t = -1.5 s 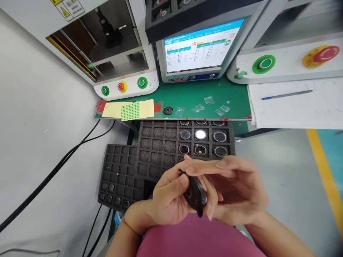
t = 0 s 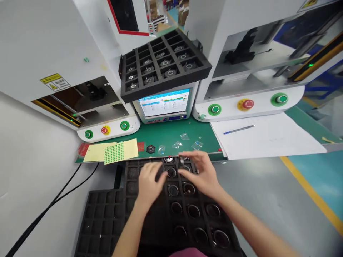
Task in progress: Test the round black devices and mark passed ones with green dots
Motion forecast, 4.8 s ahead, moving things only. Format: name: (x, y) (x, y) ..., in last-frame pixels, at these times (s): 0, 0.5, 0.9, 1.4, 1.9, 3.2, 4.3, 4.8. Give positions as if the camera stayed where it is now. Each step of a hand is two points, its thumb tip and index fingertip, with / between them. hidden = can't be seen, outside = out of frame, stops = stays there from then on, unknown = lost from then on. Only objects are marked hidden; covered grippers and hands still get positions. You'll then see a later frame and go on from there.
round black device: (184, 161) (176, 138) (175, 136) (183, 137) (170, 130) (171, 137) (172, 135) (176, 135)
round black device: (151, 149) (150, 148) (150, 148) (148, 146) (159, 132) (159, 140) (140, 126) (103, 107)
round black device: hidden hidden hidden hidden hidden (228, 67) (206, 132) (206, 132)
left hand: (166, 171)/(164, 163) (152, 151)/(151, 147) (151, 150)/(149, 146) (152, 148)/(150, 143) (160, 130)/(159, 128) unknown
right hand: (179, 168)/(186, 155) (175, 142)/(179, 134) (175, 143)/(178, 134) (187, 147)/(187, 137) (167, 131)/(167, 126) (228, 57)/(228, 57) (176, 135)/(173, 128) (172, 135)/(169, 131)

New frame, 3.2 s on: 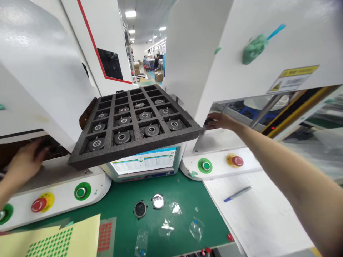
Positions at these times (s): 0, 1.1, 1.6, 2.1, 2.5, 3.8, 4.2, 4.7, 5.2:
round black device: (158, 201) (158, 200) (164, 201) (165, 200) (165, 201) hidden hidden (208, 123) (208, 123)
round black device: (140, 209) (110, 192) (58, 156) (61, 153) (63, 152) hidden hidden (35, 162) (35, 162)
round black device: hidden (119, 231) (119, 231) (119, 231) (119, 231) (119, 231) (119, 231) (116, 232) (103, 250)
round black device: (208, 121) (207, 204) stops
right hand: (207, 114)/(206, 113) (165, 213)/(160, 198) (159, 210)/(154, 199) stops

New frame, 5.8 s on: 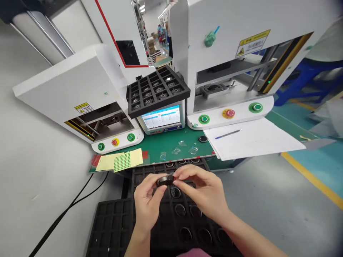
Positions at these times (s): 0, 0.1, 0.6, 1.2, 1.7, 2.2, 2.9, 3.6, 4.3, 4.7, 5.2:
round black device: (166, 181) (168, 185) (177, 191) (174, 194) (144, 179) (160, 187) (168, 187) (168, 192) (172, 231) (169, 225) (168, 227)
clear film with blue tab: (193, 150) (193, 150) (193, 150) (193, 150) (193, 150) (193, 148) (175, 195) (172, 192) hidden hidden hidden
left hand: (166, 184)/(168, 177) (168, 188)/(173, 181) (175, 194)/(182, 186) (173, 196)/(179, 189) (146, 179)/(145, 175) (162, 183)/(163, 182) (164, 185)/(172, 181) (166, 192)/(172, 185) (170, 234)/(174, 232) (165, 232)/(170, 228) unknown
right hand: (174, 181)/(178, 183) (179, 184)/(183, 189) (189, 191)/(197, 199) (188, 196)/(195, 208) (190, 171)/(192, 174) (193, 138)/(195, 137) (177, 192)/(187, 180) (173, 195)/(184, 185) (212, 190)/(221, 188) (210, 146)/(212, 140) (195, 133)/(198, 128)

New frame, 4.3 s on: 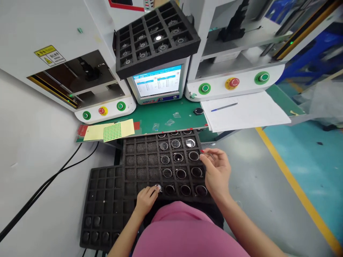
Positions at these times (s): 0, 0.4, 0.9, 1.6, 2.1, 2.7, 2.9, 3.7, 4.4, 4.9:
round black device: (198, 111) (198, 111) (196, 103) (169, 165) (171, 174) (175, 174) (173, 173) (143, 164) (131, 157) (147, 160)
clear film with blue tab: (170, 122) (170, 122) (170, 122) (170, 122) (170, 122) (170, 122) (170, 122) (170, 122) (160, 124) (147, 159)
right hand: (201, 155)/(210, 153) (204, 116)/(207, 110) (191, 102)/(194, 98) (180, 178)/(190, 150) (187, 174)/(200, 166) (190, 175)/(195, 163) (189, 173)/(195, 165) (169, 153)/(170, 147) (161, 126)/(167, 114) (156, 162)/(153, 145)

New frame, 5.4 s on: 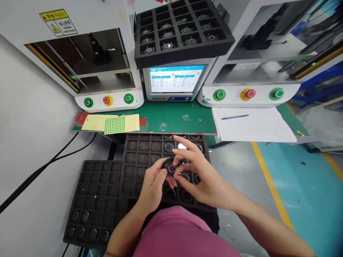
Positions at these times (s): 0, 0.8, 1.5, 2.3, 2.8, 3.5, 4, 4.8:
round black device: (170, 168) (158, 163) (162, 164) (165, 169) (165, 168) (158, 175) (156, 179) (156, 179)
clear film with blue tab: (171, 170) (162, 165) (165, 167) (166, 171) (167, 169) hidden hidden hidden
left hand: (169, 167)/(177, 165) (161, 160)/(164, 160) (163, 163)/(161, 159) (166, 165)/(170, 162) (164, 164)/(167, 166) (158, 179)/(161, 179) (137, 180)/(140, 178) (161, 202)/(164, 192)
right hand: (180, 174)/(171, 152) (173, 167)/(178, 147) (171, 170)/(178, 158) (173, 170)/(180, 156) (173, 164)/(183, 151) (194, 167)/(199, 160) (191, 167)/(197, 164) (172, 172)/(180, 170)

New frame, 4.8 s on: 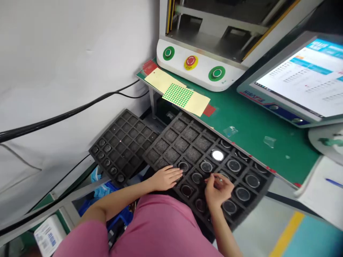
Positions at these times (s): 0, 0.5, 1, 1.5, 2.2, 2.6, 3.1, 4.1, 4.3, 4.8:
round black device: (107, 148) (107, 148) (105, 147) (181, 157) (254, 177) (241, 172) outside outside outside hidden
clear film with blue tab: hidden hidden hidden (182, 158) (341, 164) (304, 152) outside stops
left hand: (177, 185)/(185, 180) (121, 154)/(120, 151) (107, 142)/(105, 140) (172, 150)/(182, 149) (250, 170)/(240, 165) (238, 164)/(233, 160) (326, 216)/(291, 200) outside outside outside
right hand: (210, 174)/(217, 177) (206, 173)/(213, 177) (206, 173)/(211, 175) (213, 171)/(234, 168) (322, 158)/(342, 157) (316, 141)/(334, 139) outside unknown

